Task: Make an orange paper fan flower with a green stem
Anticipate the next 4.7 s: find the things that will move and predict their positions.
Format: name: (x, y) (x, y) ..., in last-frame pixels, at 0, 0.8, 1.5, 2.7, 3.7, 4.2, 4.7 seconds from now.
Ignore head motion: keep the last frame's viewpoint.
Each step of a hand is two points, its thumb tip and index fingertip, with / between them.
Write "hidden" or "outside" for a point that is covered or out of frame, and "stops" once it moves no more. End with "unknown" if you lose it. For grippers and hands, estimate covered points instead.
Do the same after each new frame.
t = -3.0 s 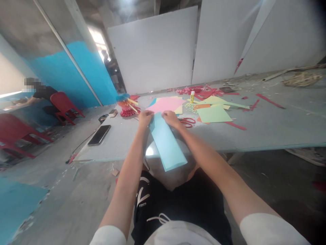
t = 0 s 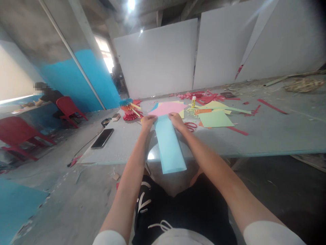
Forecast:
light blue folded paper: (168, 142) (171, 140) (168, 141) (169, 145) (166, 134) (166, 137) (164, 137)
right hand: (169, 116)/(172, 118) (172, 113)/(173, 116) (169, 113)/(171, 118) (164, 122)/(165, 127) (168, 113)/(172, 118) (170, 111)/(173, 116) (172, 110)/(174, 115)

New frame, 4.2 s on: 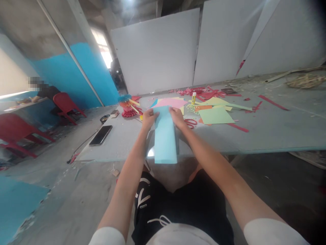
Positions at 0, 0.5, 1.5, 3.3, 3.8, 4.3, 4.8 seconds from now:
light blue folded paper: (165, 133) (163, 134) (164, 134) (161, 124) (162, 121) (163, 120) (162, 119)

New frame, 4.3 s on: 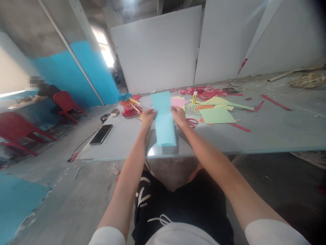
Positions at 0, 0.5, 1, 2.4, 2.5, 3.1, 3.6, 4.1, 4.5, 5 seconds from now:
light blue folded paper: (164, 119) (163, 118) (163, 116) (164, 113) (164, 113) (163, 113) stops
right hand: (171, 107)/(174, 113) (171, 106)/(174, 113) (171, 107)/(174, 113) (172, 106)/(174, 113) (172, 106)/(174, 113) (171, 106)/(173, 113) (171, 106)/(173, 112) (168, 109)/(168, 110) (169, 106)/(171, 113) (170, 107)/(171, 114)

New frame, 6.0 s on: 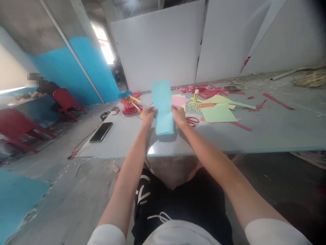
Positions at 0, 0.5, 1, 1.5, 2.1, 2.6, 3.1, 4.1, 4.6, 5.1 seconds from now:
light blue folded paper: (164, 108) (163, 107) (162, 105) (163, 104) (161, 100) (161, 101) (161, 98) stops

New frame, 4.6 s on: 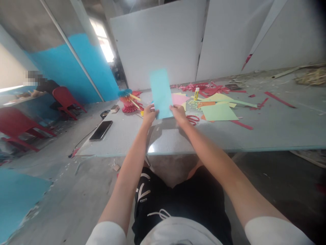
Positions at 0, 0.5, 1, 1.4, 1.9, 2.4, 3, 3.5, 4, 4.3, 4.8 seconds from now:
light blue folded paper: (161, 95) (160, 94) (159, 93) (159, 93) (161, 93) (162, 97) (163, 108) (163, 108) (163, 108) (165, 130) (165, 134)
right hand: (170, 106)/(173, 110) (171, 105)/(174, 111) (168, 108)/(168, 111) (168, 110)/(168, 112) (166, 113)/(166, 113) (170, 108)/(168, 109) (171, 101)/(169, 108) unknown

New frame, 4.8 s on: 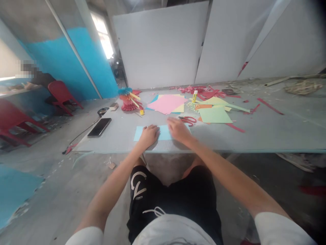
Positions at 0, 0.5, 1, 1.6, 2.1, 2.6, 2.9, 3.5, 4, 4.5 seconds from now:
left hand: (158, 131)/(160, 130) (155, 132)/(157, 130) (153, 131)/(149, 127) (155, 132)/(139, 126) (156, 133)/(147, 126) (155, 132)/(142, 127) (155, 132)/(141, 126) (155, 131)/(142, 126) (155, 131)/(143, 126) (157, 133)/(161, 127)
right hand: (168, 125)/(164, 123) (156, 129)/(154, 128) (170, 128)/(169, 128) (191, 128)/(188, 126) (164, 116)/(168, 123) (172, 115)/(171, 120) (177, 116)/(180, 121) (174, 119)/(176, 124) (174, 119)/(175, 125) (169, 125)/(162, 124)

